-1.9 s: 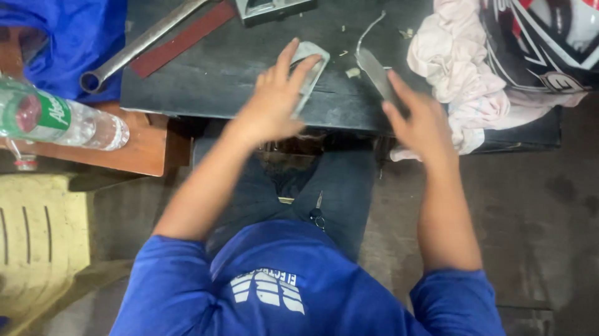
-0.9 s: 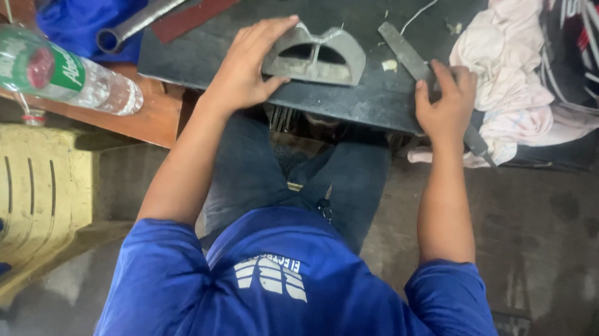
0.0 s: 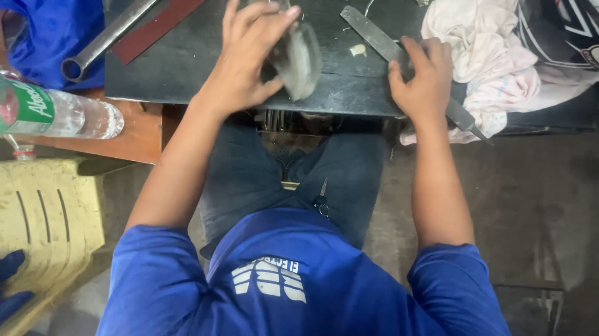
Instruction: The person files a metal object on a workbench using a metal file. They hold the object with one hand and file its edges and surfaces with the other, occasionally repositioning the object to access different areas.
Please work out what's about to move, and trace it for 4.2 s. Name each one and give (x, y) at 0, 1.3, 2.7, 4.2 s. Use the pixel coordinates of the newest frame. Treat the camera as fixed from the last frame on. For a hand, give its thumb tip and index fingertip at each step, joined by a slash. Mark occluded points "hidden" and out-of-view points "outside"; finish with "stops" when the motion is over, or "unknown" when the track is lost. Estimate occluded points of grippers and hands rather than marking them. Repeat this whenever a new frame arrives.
semicircular gray cast metal piece: (294, 54) (231, 45) (240, 53) (254, 56)
flat metal file: (414, 71) (402, 62) (379, 107) (300, 110)
left hand: (293, 69)/(292, 15) (234, 80)/(190, 22) (225, 64)/(230, 31) (243, 68)/(252, 40)
right hand: (396, 61)/(402, 38) (395, 58)/(400, 36) (393, 134)/(390, 106) (290, 116)/(285, 86)

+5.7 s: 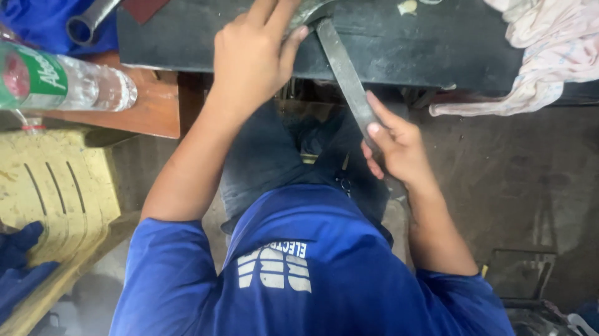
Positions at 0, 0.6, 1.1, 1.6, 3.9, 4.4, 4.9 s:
semicircular gray cast metal piece: (299, 11) (308, 18) (311, 18) (309, 15) hidden hidden hidden
flat metal file: (361, 110) (362, 112) (364, 116) (372, 110) (391, 87) (382, 100) (384, 100)
right hand: (369, 127)/(371, 92) (373, 132)/(365, 94) (377, 134)/(366, 92) (383, 129)/(372, 86) (415, 143)/(389, 72) (400, 140)/(377, 84) (399, 130)/(379, 78)

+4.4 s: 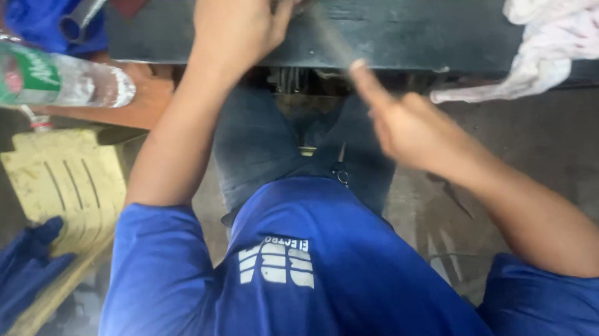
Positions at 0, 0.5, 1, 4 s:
semicircular gray cast metal piece: hidden hidden (282, 8) (320, 23)
flat metal file: (365, 89) (367, 89) (365, 94) (416, 57)
right hand: (384, 129)/(360, 73) (383, 119)/(360, 66) (381, 116)/(357, 65) (449, 81)/(423, 42)

